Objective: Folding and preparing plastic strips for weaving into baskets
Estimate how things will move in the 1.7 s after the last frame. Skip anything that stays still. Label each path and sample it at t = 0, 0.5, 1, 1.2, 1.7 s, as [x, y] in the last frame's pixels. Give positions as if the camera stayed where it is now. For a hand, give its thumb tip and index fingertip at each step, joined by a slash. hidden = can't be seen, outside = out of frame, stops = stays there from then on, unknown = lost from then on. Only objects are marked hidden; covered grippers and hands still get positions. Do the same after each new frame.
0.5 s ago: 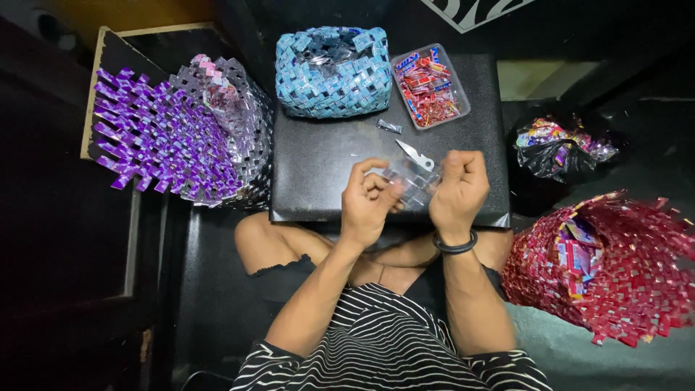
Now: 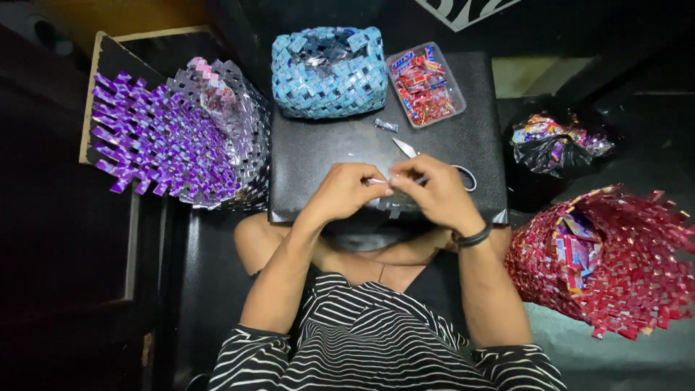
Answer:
small woven piece of silver plastic strips: [392, 198] [393, 196] [393, 196] [392, 196] [384, 176]
left hand: [388, 192]/[384, 188] [382, 165]/[386, 171] [379, 172]/[385, 178] [377, 172]/[381, 178] [360, 166]/[366, 170]
right hand: [393, 183]/[395, 171] [398, 173]/[400, 182] [405, 168]/[410, 180] [403, 167]/[407, 180] [393, 181]/[397, 184]

